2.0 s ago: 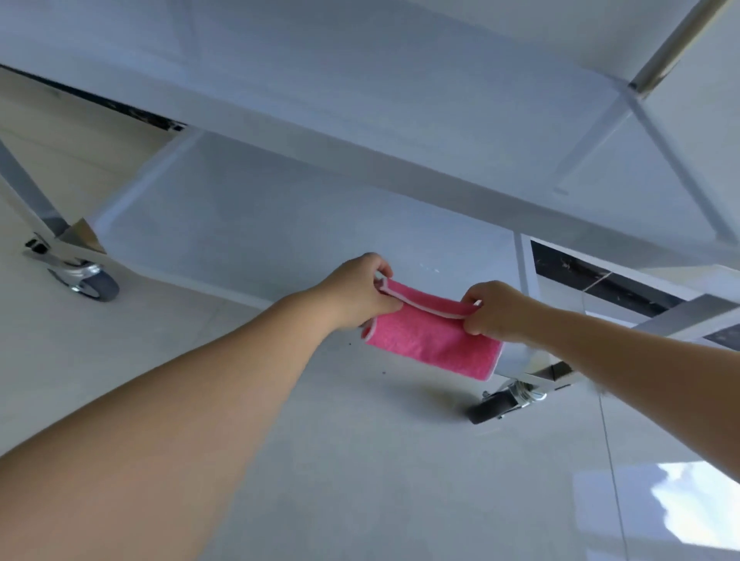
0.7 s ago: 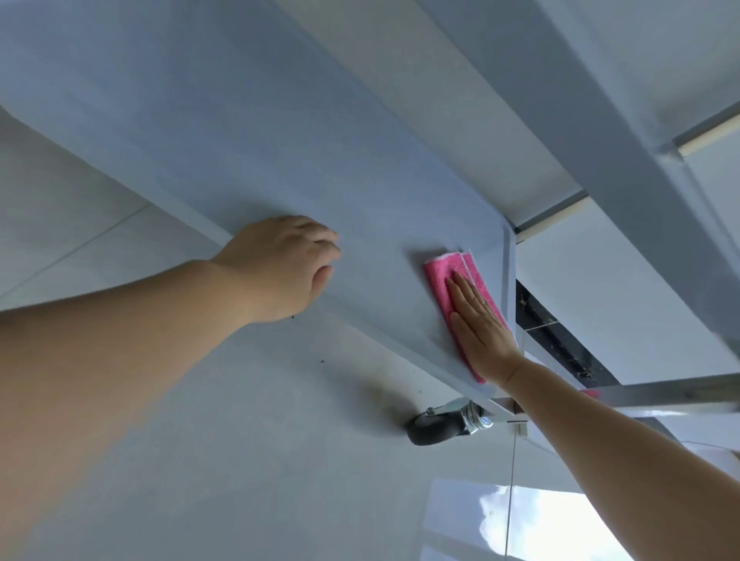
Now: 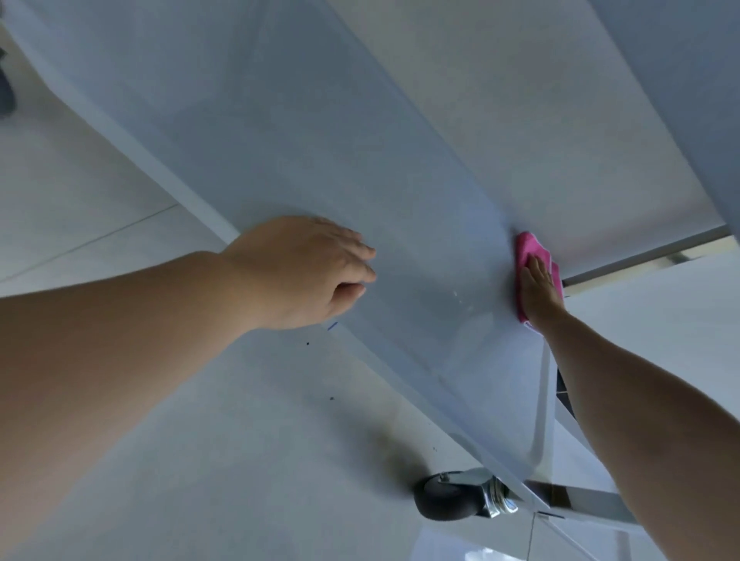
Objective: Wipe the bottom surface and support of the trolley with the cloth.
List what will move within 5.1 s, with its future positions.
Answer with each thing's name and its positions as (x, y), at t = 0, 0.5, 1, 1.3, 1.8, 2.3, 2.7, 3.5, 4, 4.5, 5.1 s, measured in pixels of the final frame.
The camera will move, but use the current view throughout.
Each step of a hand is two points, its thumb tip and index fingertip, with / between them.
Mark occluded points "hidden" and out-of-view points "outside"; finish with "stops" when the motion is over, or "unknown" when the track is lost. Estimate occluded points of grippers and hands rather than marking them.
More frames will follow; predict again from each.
pink cloth: (538, 272) (484, 298) (448, 358) (457, 325) (502, 249) (478, 234) (406, 308) (374, 275) (448, 216) (462, 192) (328, 208)
left hand: (365, 277)/(383, 263) (362, 274)/(378, 264) (359, 252)/(359, 240) (314, 229)/(338, 219) (314, 225)/(328, 222) (312, 221)/(325, 223) (312, 225)/(312, 230) (202, 123)/(239, 124) (207, 134)/(242, 122) stops
right hand: (518, 305)/(527, 265) (466, 302)/(473, 269) (437, 360)/(433, 310) (444, 323)/(442, 281) (491, 249)/(495, 226) (460, 250)/(466, 216) (379, 305)/(382, 257) (357, 276)/(357, 225) (434, 215)/(444, 188) (443, 200)/(448, 173) (298, 201)/(306, 155)

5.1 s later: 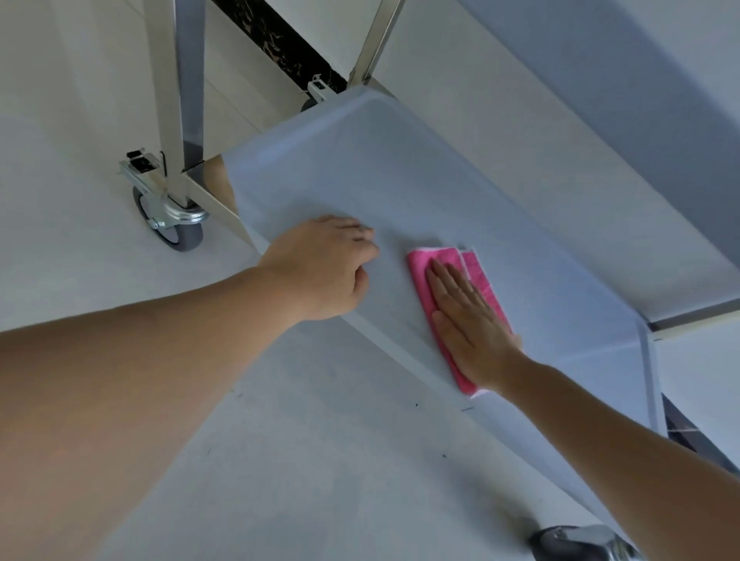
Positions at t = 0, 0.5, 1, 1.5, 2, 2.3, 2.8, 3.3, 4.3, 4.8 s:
pink cloth: (459, 312) (453, 329) (432, 275) (481, 199) (434, 200) (373, 259) (368, 229) (395, 157) (395, 126) (347, 146)
left hand: (357, 262)/(373, 246) (307, 224)/(318, 212) (299, 203)/(324, 204) (292, 204)/(318, 209) (293, 210)/(322, 201) (311, 193)/(317, 170) (246, 217)/(263, 212) (226, 226)/(259, 208) (181, 253)/(227, 198) (171, 246)/(223, 195)
right hand: (436, 310)/(433, 267) (432, 329)/(427, 283) (416, 278)/(409, 237) (460, 189)/(465, 168) (410, 187)/(413, 161) (335, 267)/(344, 218) (340, 224)/(337, 183) (372, 145)/(374, 120) (370, 108)/(373, 96) (317, 158)/(313, 101)

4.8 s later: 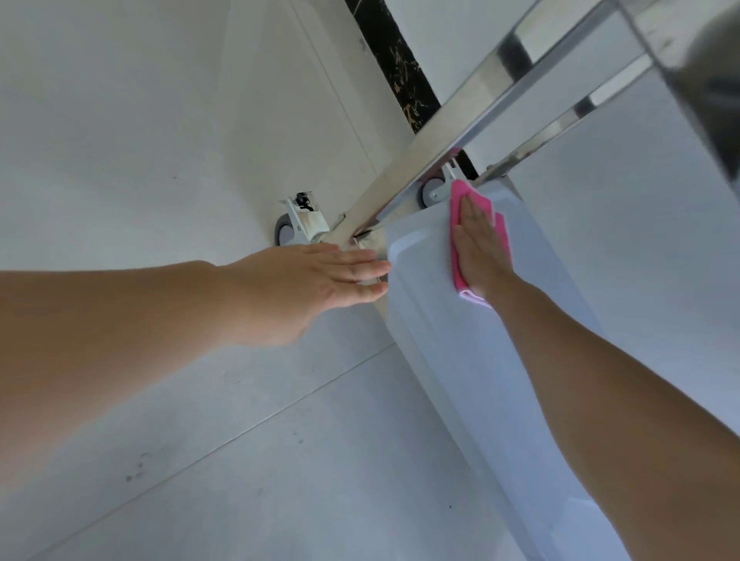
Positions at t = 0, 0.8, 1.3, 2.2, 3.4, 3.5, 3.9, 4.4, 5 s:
pink cloth: (479, 241) (452, 321) (428, 284) (383, 249) outside outside outside outside outside
left hand: (315, 294)/(391, 276) (321, 304)/(394, 285) (263, 299)/(320, 284) (228, 311)/(271, 318) (447, 532)/(452, 534) (472, 555)/(485, 558) outside outside outside
right hand: (446, 240)/(464, 192) (416, 311)/(428, 262) (387, 266)/(399, 221) (351, 299)/(329, 243) outside outside outside outside outside

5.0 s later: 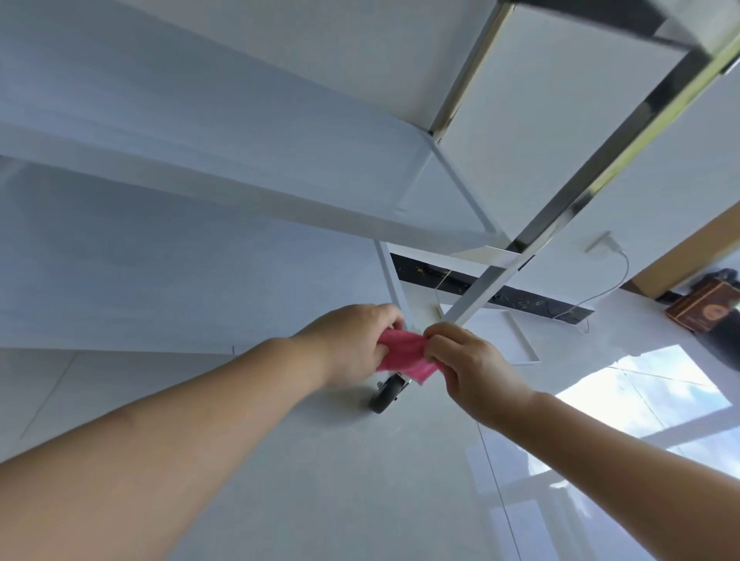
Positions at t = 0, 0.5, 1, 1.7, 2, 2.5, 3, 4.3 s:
pink cloth: (407, 353) (482, 293) (473, 288) (436, 323) (419, 345) (260, 340) outside outside
left hand: (388, 342)/(404, 331) (394, 332)/(406, 320) (347, 316)/(378, 319) (264, 352)/(296, 357) (238, 344)/(268, 345) (252, 343)/(263, 303) outside outside
right hand: (441, 351)/(432, 359) (498, 293)/(502, 295) (477, 279)/(494, 281) (434, 310)/(442, 310) (406, 345)/(406, 348) (270, 356)/(266, 308) (54, 409)/(26, 386) outside

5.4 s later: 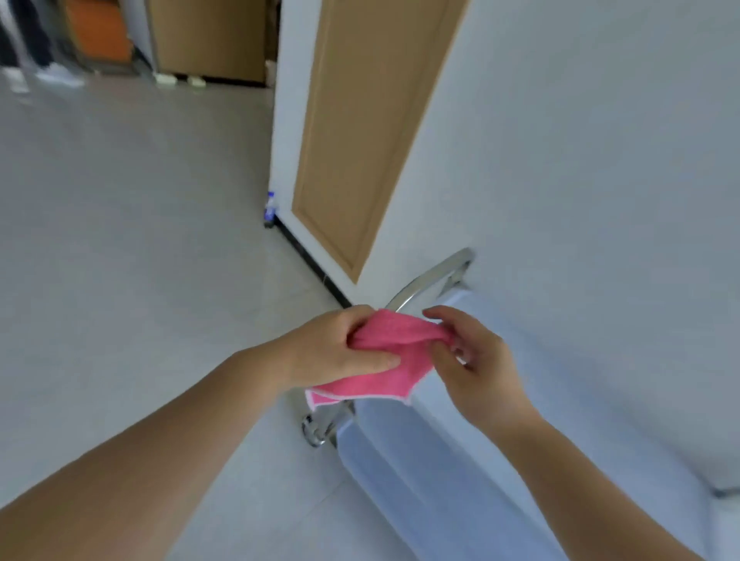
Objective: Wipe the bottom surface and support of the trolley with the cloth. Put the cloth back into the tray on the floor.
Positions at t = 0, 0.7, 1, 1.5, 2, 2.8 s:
pink cloth: (382, 356) hidden hidden hidden outside outside
left hand: (399, 361)/(400, 329) outside unknown

